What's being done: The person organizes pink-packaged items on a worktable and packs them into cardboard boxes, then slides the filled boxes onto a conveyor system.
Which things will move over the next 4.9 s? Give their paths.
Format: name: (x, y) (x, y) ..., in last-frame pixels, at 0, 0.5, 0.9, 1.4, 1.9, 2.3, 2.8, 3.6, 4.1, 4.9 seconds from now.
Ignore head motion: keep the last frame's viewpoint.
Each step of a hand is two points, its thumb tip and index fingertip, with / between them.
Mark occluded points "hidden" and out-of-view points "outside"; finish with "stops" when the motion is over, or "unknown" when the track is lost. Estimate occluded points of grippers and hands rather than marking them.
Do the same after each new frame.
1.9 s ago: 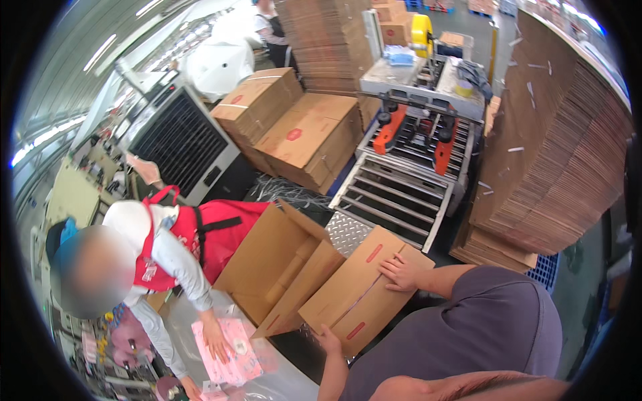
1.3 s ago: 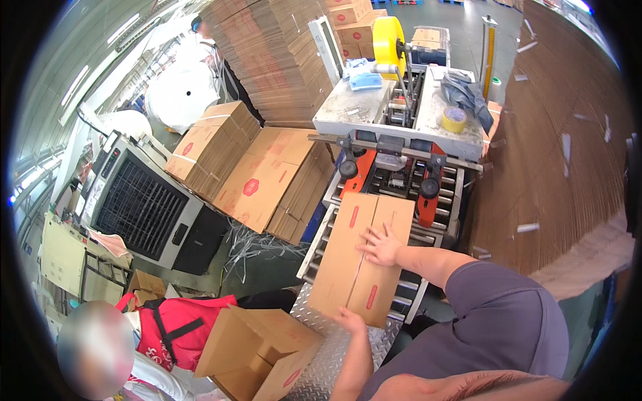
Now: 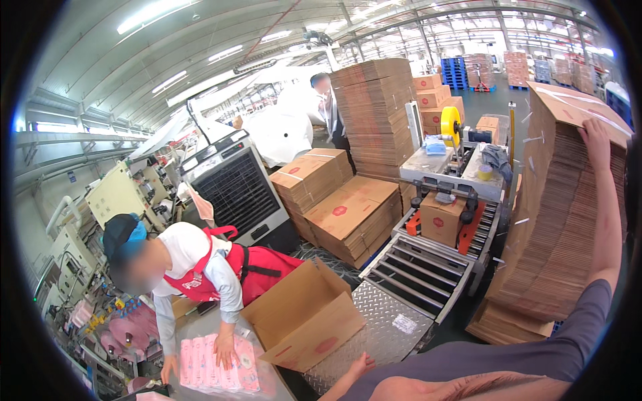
cardboard box with red logo: (580, 108) (448, 201) (361, 347) (352, 327) (369, 324) (391, 320) (365, 348) (376, 348) (379, 345) (361, 345)
left hand: (364, 352)/(369, 354) (365, 365)/(328, 347) (328, 382)/(313, 386) (288, 373)/(276, 375) (390, 378)/(386, 375) (386, 336)/(366, 323) (309, 377)/(311, 384) (322, 376)/(322, 373) (327, 384)/(319, 388) unknown
right hand: (577, 133)/(582, 123) (390, 255)/(407, 239) (396, 286)/(386, 270) (397, 291)/(401, 290) (422, 327)/(421, 323) (397, 305)/(380, 297) (414, 295)/(410, 295) (410, 295)/(417, 283) (425, 277)/(429, 282) (412, 316)/(408, 312)

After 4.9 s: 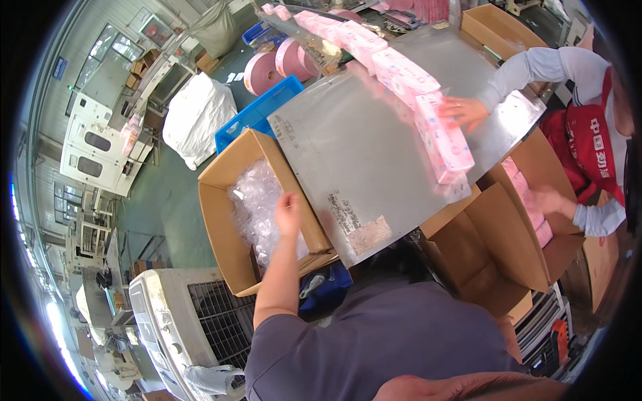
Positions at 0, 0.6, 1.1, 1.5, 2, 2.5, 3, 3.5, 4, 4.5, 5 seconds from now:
cardboard box with red logo: (480, 256) (482, 252) (479, 256) (475, 255) (483, 267) (484, 263) (491, 241) stops
clear plastic bag: hidden hidden (268, 229) (436, 228) hidden hidden hidden hidden hidden hidden hidden
pink tissue pack: hidden hidden hidden hidden (419, 65) (419, 65) (378, 45) (433, 96) (431, 90) (437, 95) (444, 101)
pink tissue pack: hidden hidden hidden hidden hidden (349, 21) (349, 21) (349, 21) (406, 89) (423, 119) (423, 119)
pink tissue pack: hidden hidden hidden hidden hidden hidden outside outside outside (350, 41) (392, 106)
left hand: (297, 197)/(293, 193) (296, 220)/(294, 219) (261, 221)/(265, 218) (429, 221)/(437, 217) (451, 262)/(454, 247) (453, 270)/(452, 256) (427, 98)/(417, 77) (451, 109)/(446, 90) (437, 158)/(441, 132) (396, 64)/(387, 57) (409, 176)/(417, 145)
right hand: (490, 320)/(494, 314) (490, 319)/(494, 315) (489, 319)/(491, 314) (483, 317)/(486, 317) (481, 314)/(492, 316) (483, 320)/(484, 323) (452, 248)/(455, 236) (447, 155)/(466, 134) (442, 149)/(459, 130) unknown

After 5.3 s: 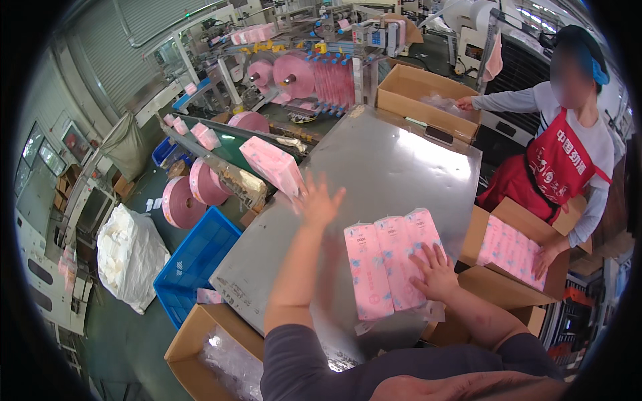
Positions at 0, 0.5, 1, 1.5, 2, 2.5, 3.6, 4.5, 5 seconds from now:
pink tissue pack: (427, 248) (437, 243) (437, 254) (424, 250) (429, 253) (534, 267) (516, 325) hidden hidden
pink tissue pack: (399, 262) (399, 262) (399, 262) (399, 262) (404, 269) (482, 278) (495, 325) hidden hidden
pink tissue pack: (368, 271) (368, 271) (368, 271) (368, 271) (374, 279) (446, 287) (479, 322) hidden hidden
pink tissue pack: (272, 166) (328, 248) (339, 290) (337, 290) (339, 291) (379, 292) (446, 321) hidden hidden
pink tissue pack: (206, 136) (206, 136) (206, 136) (285, 183) (317, 277) (425, 292) (472, 306) hidden hidden
pink tissue pack: hidden hidden hidden hidden (244, 151) (244, 151) (244, 151) (429, 255) (429, 234)
pink tissue pack: hidden hidden hidden hidden hidden hidden (309, 178) (309, 178) (398, 241)
left hand: (343, 191)/(322, 174) (342, 286)/(339, 277) (355, 280)/(340, 248) (316, 205)/(308, 200) (285, 294)/(289, 281) (324, 270)/(349, 265) (430, 353)/(447, 330) (398, 204)/(381, 186) (386, 210)/(373, 189)
right hand: (412, 281)/(414, 257) (412, 280)/(413, 255) (415, 292)/(416, 268) (418, 291)/(418, 266) (446, 251)/(438, 245) (497, 264)/(485, 262) (467, 360)/(465, 342) (419, 268)/(426, 238) (407, 240)/(414, 217)

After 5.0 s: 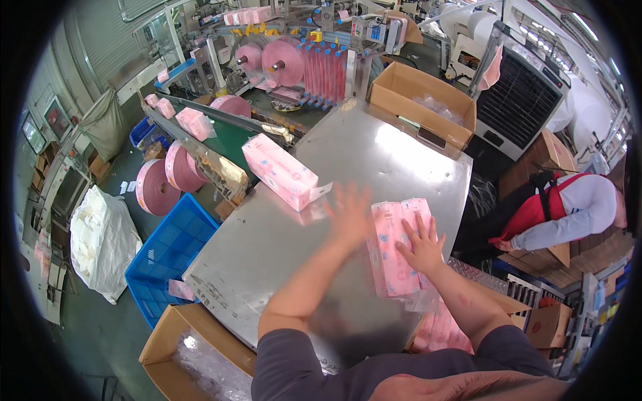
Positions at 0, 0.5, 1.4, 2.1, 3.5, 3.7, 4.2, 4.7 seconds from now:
cardboard box with red logo: (466, 316) (466, 316) (466, 316) (466, 316) (466, 316) (466, 316) (466, 316) (489, 336)
pink tissue pack: (420, 241) (424, 241) (424, 244) (433, 278) (554, 324) (526, 354) (508, 345) (507, 344)
pink tissue pack: (392, 249) (397, 250) (399, 254) (405, 291) (524, 330) (501, 351) (492, 343) (492, 341)
pink tissue pack: (281, 171) (365, 253) (366, 262) (366, 262) (489, 334) (474, 346) (478, 341) (477, 339)
pink tissue pack: (195, 123) (195, 123) (336, 265) (336, 307) (458, 335) (447, 339) (461, 337) (459, 336)
pink tissue pack: (166, 107) (166, 107) (166, 107) (166, 107) (473, 337) (452, 336) (462, 332) (445, 330)
left hand: (379, 214)/(365, 189) (393, 290)/(386, 260) (350, 284)/(340, 256) (338, 217)/(309, 192) (406, 294)/(418, 294) (439, 304)/(429, 310) (454, 356)/(466, 326) (440, 339)/(434, 311)
right hand: (397, 246)/(405, 222) (402, 250)/(409, 228) (400, 249)/(406, 227) (405, 290)/(411, 263) (553, 290)/(536, 293) (519, 328)/(506, 331) (497, 356)/(512, 343) (505, 345)/(515, 327)

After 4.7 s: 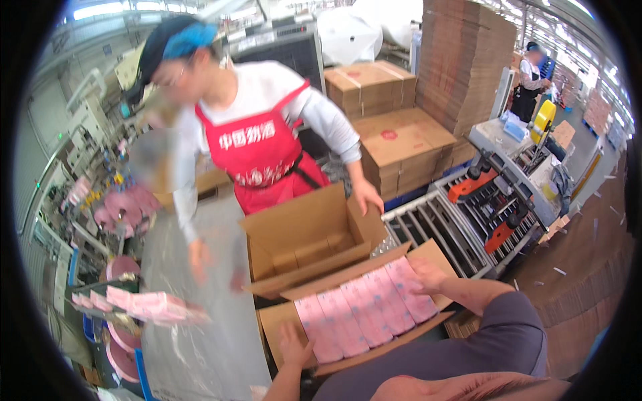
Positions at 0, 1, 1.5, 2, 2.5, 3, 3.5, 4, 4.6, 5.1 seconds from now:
cardboard box with red logo: (359, 309) (378, 300) (391, 291) (466, 217) (484, 206) (507, 222) (507, 222) hidden hidden hidden
cardboard box with red logo: hidden hidden hidden hidden hidden hidden hidden (379, 325) (367, 313) (376, 295)
left hand: (317, 341)/(289, 323) (343, 318)/(309, 300) (331, 315)/(317, 309) (428, 238)/(411, 233) (411, 303)/(409, 310) (365, 314)/(363, 316) (353, 327)/(343, 311) (287, 354)/(272, 352) (283, 314)/(271, 316) (375, 372)/(371, 360)
right hand: (410, 292)/(402, 270) (395, 259)/(396, 242) (405, 292)/(404, 278) (469, 220)/(472, 210) (479, 240)/(484, 231) unknown

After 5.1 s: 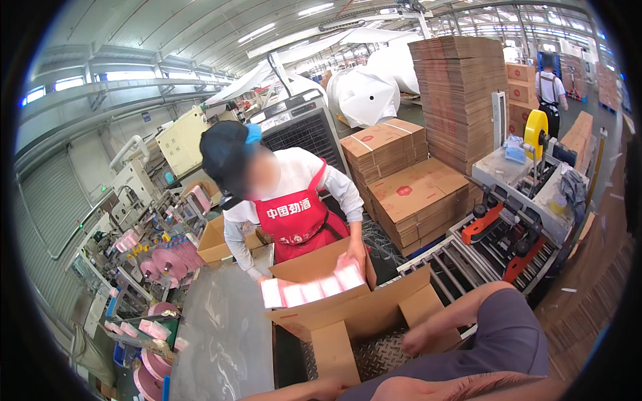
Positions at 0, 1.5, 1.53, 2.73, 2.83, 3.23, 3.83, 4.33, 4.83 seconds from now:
cardboard box with red logo: (366, 331) (360, 352) (362, 353) (352, 348) (348, 345) (350, 346) (344, 348) (365, 341) (348, 354)
clear plastic bag with white label: hidden hidden hidden hidden hidden outside outside (243, 400) hidden
left hand: (357, 395)/(361, 388) (309, 356)/(304, 353) (310, 355)/(306, 353) outside outside outside outside outside/(233, 395) (297, 373)/(293, 366)
right hand: (408, 357)/(407, 354) (334, 349)/(335, 337) (356, 340)/(357, 326) (412, 343)/(413, 333) (410, 341)/(411, 331) (408, 339)/(410, 330) (406, 341)/(408, 336) (422, 341)/(424, 334) (404, 351)/(418, 327)

